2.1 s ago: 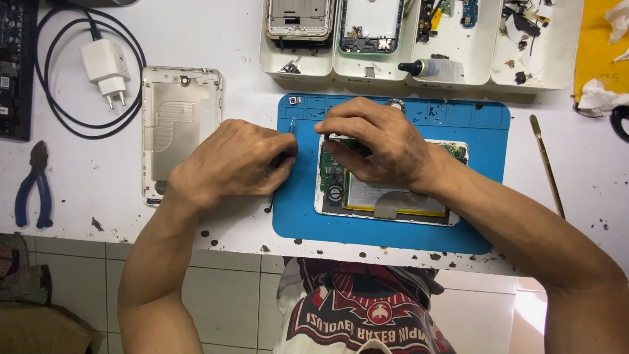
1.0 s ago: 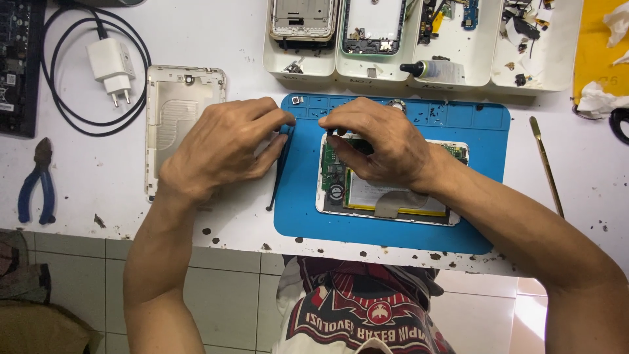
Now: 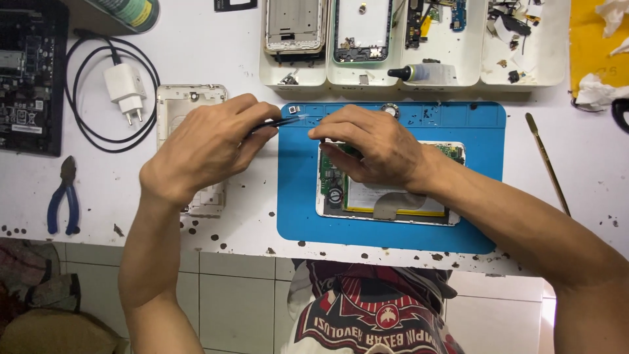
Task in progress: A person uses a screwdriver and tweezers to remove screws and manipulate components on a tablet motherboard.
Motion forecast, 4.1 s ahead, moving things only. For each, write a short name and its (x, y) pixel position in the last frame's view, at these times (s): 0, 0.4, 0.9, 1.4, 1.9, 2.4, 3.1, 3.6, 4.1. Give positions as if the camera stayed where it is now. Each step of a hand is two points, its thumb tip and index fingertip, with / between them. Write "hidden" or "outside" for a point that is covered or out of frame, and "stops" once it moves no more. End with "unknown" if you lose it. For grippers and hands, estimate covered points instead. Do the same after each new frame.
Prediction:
dark blue tweezers: (273, 124) (282, 141) (287, 143) (290, 146) stops
left hand: (271, 134)/(277, 115) (277, 146)/(282, 130) (281, 149)/(282, 135) (285, 152)/(287, 138) stops

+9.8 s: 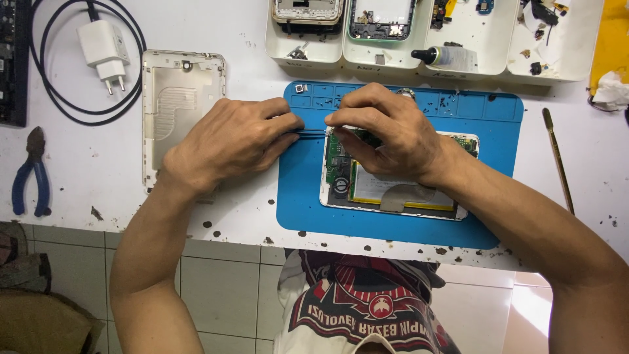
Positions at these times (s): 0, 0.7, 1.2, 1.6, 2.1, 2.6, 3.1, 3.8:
dark blue tweezers: (299, 132) (299, 132) (299, 132) (299, 132) (301, 130) (292, 101) (293, 98) (292, 104)
black precision screwdriver: (349, 128) (350, 127) (355, 100) (364, 91) (376, 77) (510, 81) (506, 133) (467, 146)
left hand: (294, 137)/(298, 122) (295, 134)/(297, 122) (296, 136)/(296, 124) (296, 135)/(296, 123) (295, 134)/(295, 123) (286, 108)/(278, 102) (288, 106)/(282, 97) (294, 110)/(290, 97)
right hand: (338, 128)/(332, 119) (338, 128)/(332, 118) (357, 101)/(356, 80) (365, 92)/(366, 68) (377, 81)/(378, 55) (525, 78)/(539, 43) (513, 130)/(525, 111) (474, 145)/(477, 129)

